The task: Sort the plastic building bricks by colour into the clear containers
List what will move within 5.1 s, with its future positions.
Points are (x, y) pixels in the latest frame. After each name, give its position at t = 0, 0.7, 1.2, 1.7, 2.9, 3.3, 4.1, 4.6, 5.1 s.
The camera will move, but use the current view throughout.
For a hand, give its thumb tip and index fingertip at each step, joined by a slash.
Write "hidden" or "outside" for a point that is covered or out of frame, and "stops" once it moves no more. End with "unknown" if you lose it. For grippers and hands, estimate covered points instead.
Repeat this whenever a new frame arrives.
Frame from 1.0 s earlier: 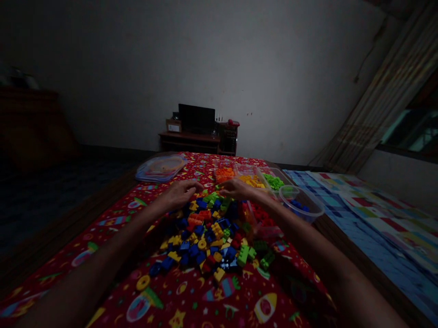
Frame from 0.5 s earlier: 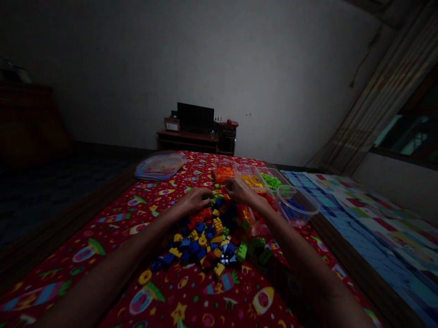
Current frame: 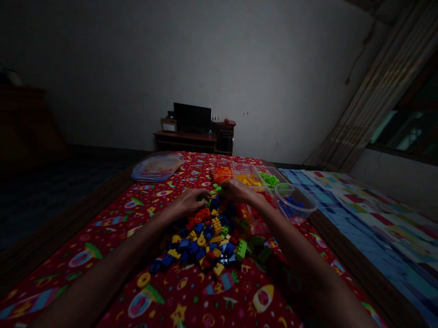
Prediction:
handful of green bricks: (218, 189) (256, 179) (271, 181) (271, 181) hidden hidden hidden hidden hidden
handful of yellow bricks: hidden hidden hidden (217, 230) (217, 230) (220, 233) (217, 225) (220, 218) (217, 222)
left hand: (205, 202)/(210, 199) (211, 202)/(212, 202) (198, 192)/(198, 192) (189, 194)/(191, 192) (210, 226)/(214, 223) (210, 237)/(215, 235) (215, 216)/(214, 197) (216, 211)/(215, 199) (219, 211)/(218, 202)
right hand: (223, 195)/(222, 195) (252, 177)/(252, 179) (255, 168)/(253, 166) (257, 254)/(246, 245) (231, 211)/(228, 214) (225, 235)/(216, 224) (214, 225)/(208, 213) (219, 219)/(222, 220) (217, 223)/(212, 217)

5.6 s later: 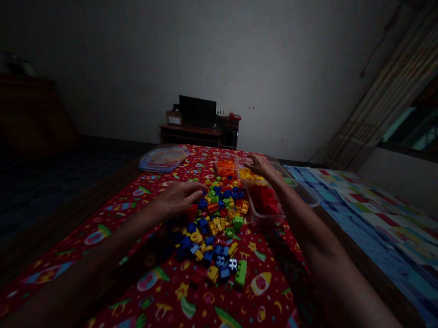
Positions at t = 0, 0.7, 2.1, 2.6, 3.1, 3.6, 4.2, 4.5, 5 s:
pile of mixed-colour bricks: (211, 230) (211, 230) (211, 230) (211, 230) (211, 230) (211, 230) (210, 218) (209, 209) (208, 216)
handful of yellow bricks: hidden (210, 215) (214, 208) (215, 203) (249, 171) (251, 175) hidden hidden hidden
left hand: (205, 194)/(208, 192) (204, 214)/(209, 210) (217, 203)/(214, 189) (215, 192)/(215, 185) (191, 174)/(193, 174) (193, 189)/(193, 188) (180, 263)/(184, 213) (204, 224)/(203, 196) (204, 175)/(209, 177)
right hand: (244, 163)/(245, 159) (218, 229)/(216, 222) (214, 208)/(210, 204) (215, 207)/(211, 202) (249, 164)/(250, 163) (226, 216)/(226, 216) (205, 264)/(190, 260) (210, 212)/(204, 206) (234, 186)/(227, 185)

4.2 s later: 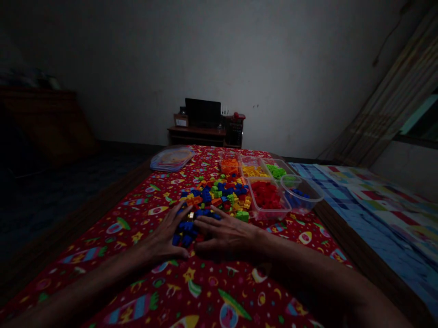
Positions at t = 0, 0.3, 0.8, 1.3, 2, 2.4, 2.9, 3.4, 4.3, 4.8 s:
handful of blue bricks: hidden hidden hidden (211, 189) (222, 185) (225, 184) (234, 183) (225, 188) (295, 196) (295, 196)
left hand: (188, 251)/(190, 207) (209, 217)/(207, 192) (207, 172)/(213, 174) (200, 200)/(206, 193) (207, 182)/(206, 176) (212, 183)/(212, 178) (211, 189)/(210, 188) (220, 185)/(214, 197) (197, 189)/(196, 185) (207, 190)/(209, 184)
right hand: (210, 252)/(196, 248) (214, 206)/(208, 201) (236, 182)/(229, 181) (218, 194)/(212, 192) (220, 191)/(213, 176) (223, 188)/(219, 185) (231, 181)/(226, 179) (218, 195)/(215, 188) (278, 166)/(275, 166) (227, 203)/(220, 200)

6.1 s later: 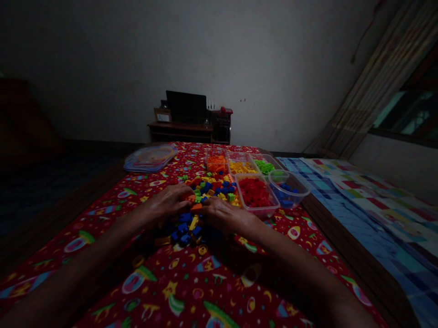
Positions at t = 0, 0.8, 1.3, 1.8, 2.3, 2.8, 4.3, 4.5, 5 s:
handful of blue bricks: (207, 210) (204, 207) (199, 215) (209, 197) (217, 195) (216, 195) (206, 191) (209, 183) (199, 186)
left hand: (191, 201)/(193, 199) (181, 205)/(185, 202) (182, 215)/(185, 213) (192, 209)/(187, 213) (193, 216)/(196, 217) (204, 201)/(197, 193) (193, 191)/(197, 182) (193, 185)/(194, 183) (198, 180)/(199, 181)
right hand: (210, 218)/(204, 217) (205, 212)/(203, 211) (200, 218)/(199, 220) (205, 205)/(203, 197) (214, 198)/(213, 194) (210, 203)/(203, 191) (205, 195)/(200, 190) (205, 188)/(206, 187) (199, 188)/(193, 179)

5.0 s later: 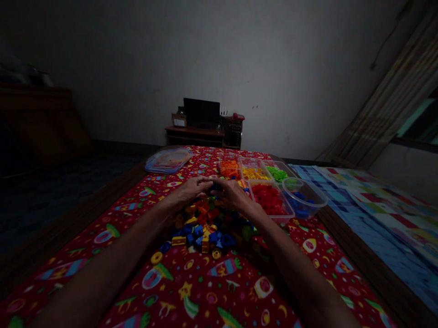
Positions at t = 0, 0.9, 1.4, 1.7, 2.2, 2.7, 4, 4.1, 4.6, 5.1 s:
handful of blue bricks: (216, 189) (273, 163) (299, 201) (299, 201) hidden hidden hidden hidden hidden hidden
handful of orange bricks: hidden (212, 214) (212, 214) (213, 213) (220, 197) (208, 206) (222, 165) (228, 164) hidden hidden
handful of red bricks: hidden hidden hidden hidden hidden hidden (209, 185) (209, 185) (218, 182) (225, 181)
left hand: (214, 183)/(214, 184) (203, 182)/(202, 181) (202, 210)/(205, 206) (199, 196)/(200, 194) (202, 188)/(203, 183) (201, 190)/(203, 184) unknown
right hand: (215, 191)/(209, 182) (267, 165)/(267, 162) (282, 169)/(281, 170) (215, 212)/(212, 211) (223, 198)/(219, 199) (207, 210)/(206, 206) (220, 166)/(218, 170) (210, 179)/(208, 180) (218, 181)/(214, 182) (224, 186)/(221, 182)

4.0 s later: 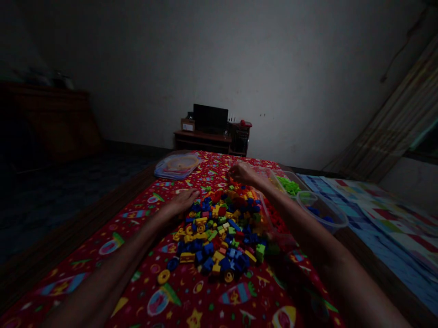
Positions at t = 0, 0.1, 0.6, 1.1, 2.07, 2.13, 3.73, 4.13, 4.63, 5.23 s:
pile of mixed-colour bricks: (217, 232) (217, 232) (217, 232) (217, 232) (217, 232) (217, 232) (227, 216) (234, 220) (228, 230) (227, 228)
handful of red bricks: (219, 195) (219, 195) (231, 193) (240, 193) (285, 210) (285, 210) hidden hidden hidden hidden
right hand: (232, 175)/(230, 179) (222, 188)/(219, 189) (230, 191)/(226, 192) (238, 198)/(234, 193) (290, 177)/(283, 178) (288, 177)/(281, 178) (260, 191)/(256, 195) (260, 195)/(256, 198) (239, 214)/(231, 201) (240, 206)/(234, 203)

